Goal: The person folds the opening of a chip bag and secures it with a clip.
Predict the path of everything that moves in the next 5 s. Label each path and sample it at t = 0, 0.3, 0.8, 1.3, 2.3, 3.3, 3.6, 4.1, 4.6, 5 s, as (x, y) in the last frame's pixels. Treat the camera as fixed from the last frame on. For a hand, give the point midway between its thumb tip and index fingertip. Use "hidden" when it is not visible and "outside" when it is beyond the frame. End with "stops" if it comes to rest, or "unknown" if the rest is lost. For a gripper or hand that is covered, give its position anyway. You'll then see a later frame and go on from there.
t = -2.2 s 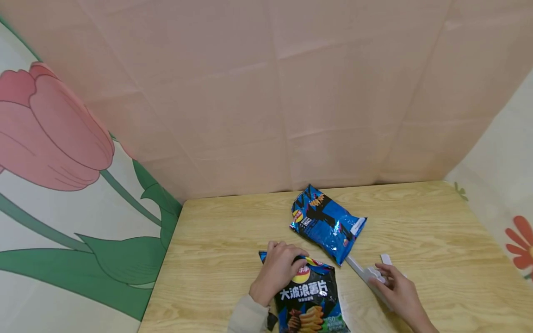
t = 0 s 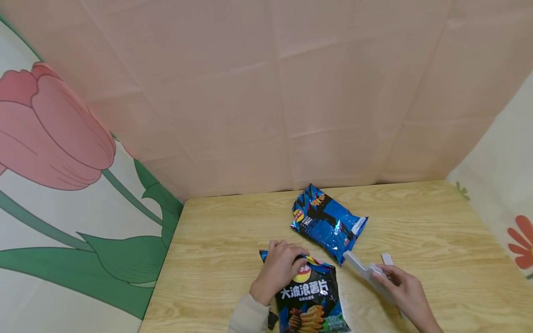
white plastic bag clip: (369, 277) (365, 276) (360, 276) (356, 277) (344, 274) (337, 271) (333, 269) (328, 267) stops
left hand: (320, 258) (320, 258) (319, 257) (319, 257) (316, 256) (314, 255) (314, 255) (313, 251) (312, 253) (308, 252)
right hand: (384, 269) (380, 269) (375, 270) (371, 269) (358, 265) (350, 262) (347, 262) (342, 260) stops

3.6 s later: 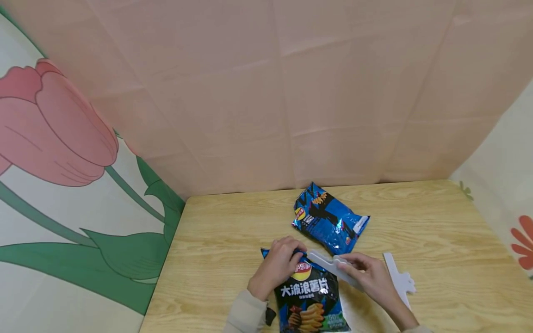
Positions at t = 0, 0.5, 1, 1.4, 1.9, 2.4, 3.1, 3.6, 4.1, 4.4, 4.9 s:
white plastic bag clip: (334, 267) (330, 266) (328, 267) (328, 268) (328, 267) (325, 265) (320, 263) stops
left hand: (316, 253) (315, 249) (313, 251) (309, 250) (306, 252) (307, 252) (305, 249) (307, 248) (307, 247) (306, 247) (296, 244)
right hand: (349, 261) (343, 259) (342, 261) (342, 262) (342, 261) (339, 259) (333, 256) stops

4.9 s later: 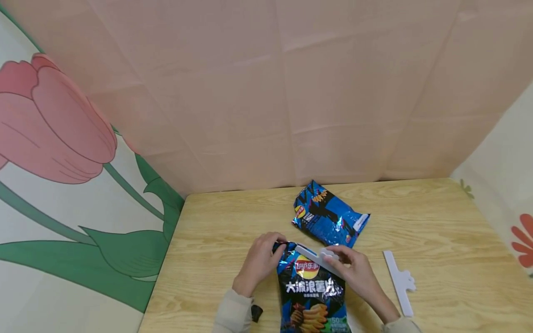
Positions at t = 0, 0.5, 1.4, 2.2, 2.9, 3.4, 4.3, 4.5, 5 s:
blue and black Lay's chip bag: (312, 292) (314, 288) (313, 278) (307, 273) (289, 261) (280, 254) (261, 243) (257, 240) (248, 235)
white plastic bag clip: (321, 259) (323, 256) (323, 249) (319, 246) (302, 236) (292, 231) (272, 220) (268, 218) (259, 212)
left hand: (296, 243) (291, 239) (302, 258) (297, 256) (280, 247) (269, 245) (250, 235) (246, 232) (238, 226)
right hand: (334, 252) (336, 249) (337, 240) (334, 238) (340, 236) (344, 234) stops

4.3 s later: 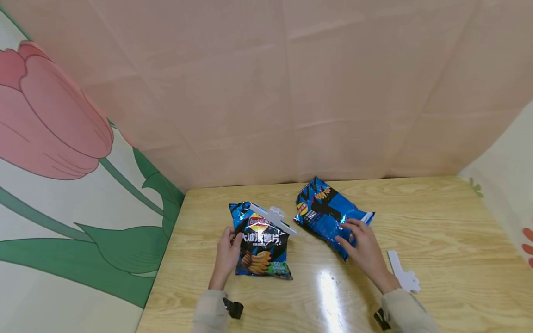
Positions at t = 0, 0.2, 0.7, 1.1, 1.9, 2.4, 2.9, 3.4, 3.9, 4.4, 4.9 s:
blue and black Lay's chip bag: (261, 241) (258, 239) (249, 233) (245, 230) (243, 227) stops
white plastic bag clip: (273, 218) (269, 215) (260, 210) (256, 208) (252, 205) (255, 205) stops
left hand: (250, 233) (247, 231) (239, 223) (236, 220) (231, 216) (233, 217) (245, 219) (272, 224) (293, 230) (303, 235) (304, 232)

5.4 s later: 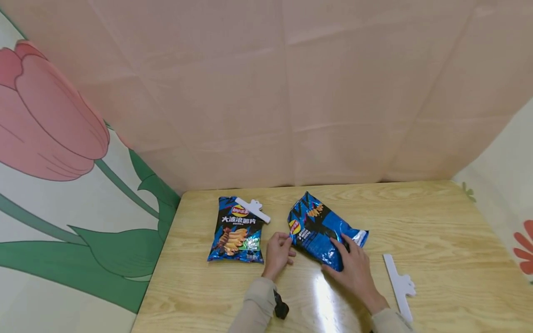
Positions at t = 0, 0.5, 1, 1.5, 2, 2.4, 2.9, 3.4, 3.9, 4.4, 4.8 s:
blue and black Lay's chip bag: (325, 232) (324, 232) (324, 230) (325, 229) (327, 228) (328, 228) (331, 229) (332, 230) (335, 232) (337, 236) (338, 241)
left hand: (300, 238) (301, 237) (303, 237) (307, 239) (313, 241) (316, 244) (322, 248) (327, 251) (333, 251) (338, 254) (338, 252)
right hand: (337, 252) (338, 253) (336, 253) (334, 254) (332, 254) (334, 255) (338, 257) (340, 256) (345, 258) (350, 264) (353, 267)

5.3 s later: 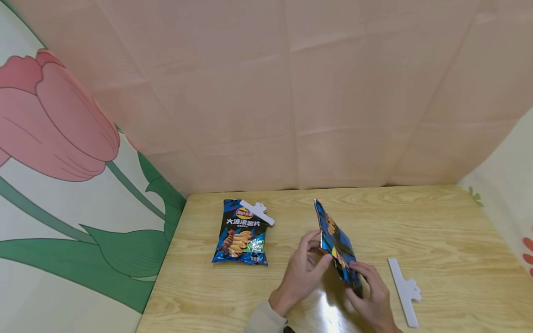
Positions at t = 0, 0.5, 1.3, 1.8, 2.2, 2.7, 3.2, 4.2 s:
blue and black Lay's chip bag: (338, 248) (337, 250) (335, 253) (335, 257) (333, 262) (332, 271) (329, 275) (323, 281)
left hand: (335, 243) (331, 238) (328, 237) (325, 231) (319, 225) (318, 229) (318, 236) (310, 243)
right hand: (358, 275) (360, 277) (365, 279) (367, 279) (366, 279) (365, 276) (363, 272) (352, 261)

